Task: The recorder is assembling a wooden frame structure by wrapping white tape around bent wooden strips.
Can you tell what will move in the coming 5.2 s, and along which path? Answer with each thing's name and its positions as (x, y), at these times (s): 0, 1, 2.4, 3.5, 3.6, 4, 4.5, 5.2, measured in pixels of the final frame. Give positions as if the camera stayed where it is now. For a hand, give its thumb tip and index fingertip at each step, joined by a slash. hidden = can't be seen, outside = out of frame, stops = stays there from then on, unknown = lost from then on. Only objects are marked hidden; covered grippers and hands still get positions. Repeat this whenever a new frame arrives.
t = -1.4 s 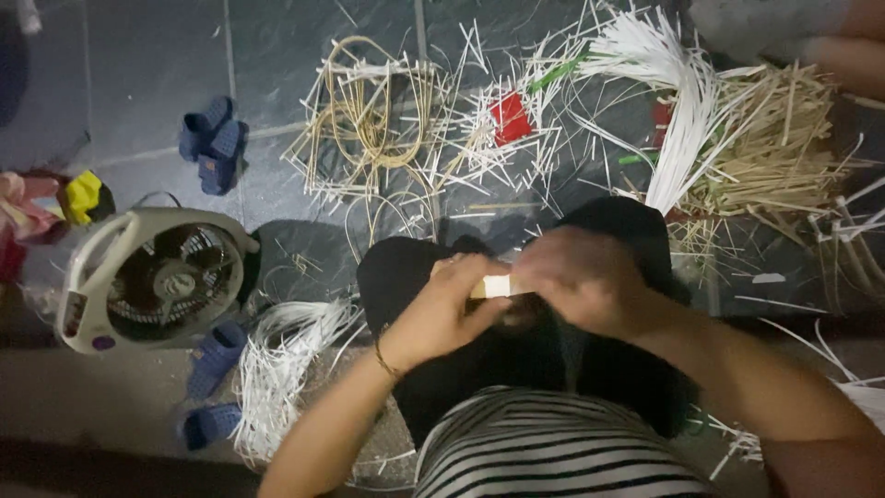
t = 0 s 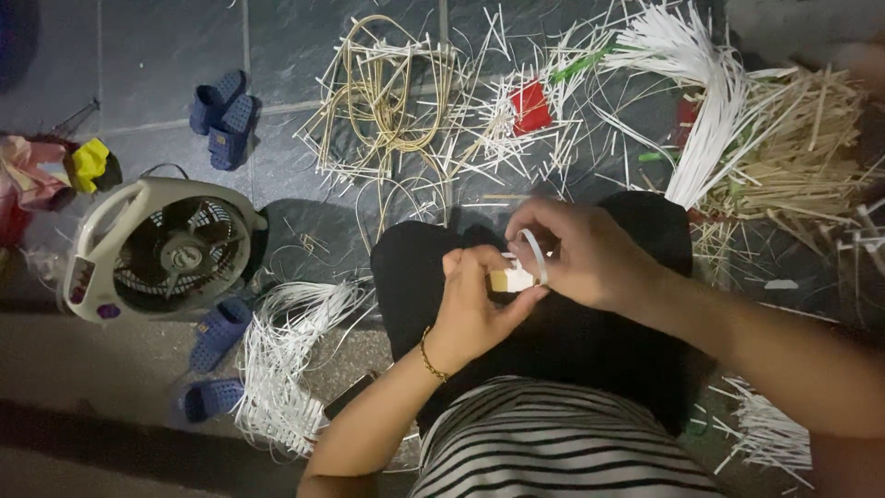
bent wooden frame with white crossbars: (498, 281) (499, 281) (490, 259) (532, 283) (510, 288) (530, 290) (541, 274) (472, 261)
white tape strip: (534, 253) (520, 256) (506, 230) (588, 218) (587, 247) (575, 265) (527, 293) (522, 225)
left hand: (540, 298)/(504, 263) (539, 293)/(503, 263) (522, 263)/(498, 224) (511, 264)/(492, 242) (498, 256)/(489, 235) (497, 296)/(494, 266) (501, 287)/(506, 260) (475, 217)/(479, 204)
right hand: (515, 255)/(514, 241) (512, 266)/(508, 226) (537, 305)/(524, 300) (550, 242)/(549, 229) (543, 261)/(545, 247) (546, 271)/(539, 259) (565, 358)/(563, 349) (490, 213)/(469, 191)

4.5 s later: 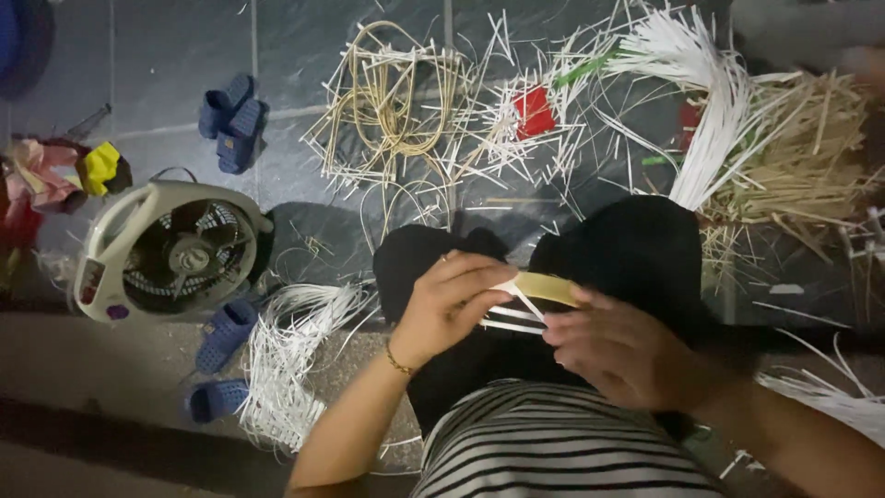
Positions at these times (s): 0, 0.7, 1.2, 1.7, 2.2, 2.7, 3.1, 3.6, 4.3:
bent wooden frame with white crossbars: (543, 288) (476, 271) (495, 263) (507, 271) (507, 275) (512, 276) (513, 275) (516, 279) (498, 263)
white tape strip: (530, 306) (525, 238) (523, 202) (517, 241) (506, 243) (515, 240) (515, 241) (522, 240) (498, 224)
left hand: (504, 300)/(510, 273) (479, 228)/(483, 215) (492, 233)/(495, 226) (504, 239)/(505, 232) (502, 243)/(504, 234) (507, 244)/(510, 238) (508, 244)/(511, 240) (511, 247)/(512, 241) (489, 229)/(502, 220)
right hand: (567, 372)/(565, 363) (494, 225)/(474, 203) (565, 204)/(549, 223) (521, 258)/(518, 247) (517, 267)/(511, 248) (515, 254)/(515, 238) (522, 252)/(520, 243) (522, 240)/(509, 218) (531, 265)/(524, 251)

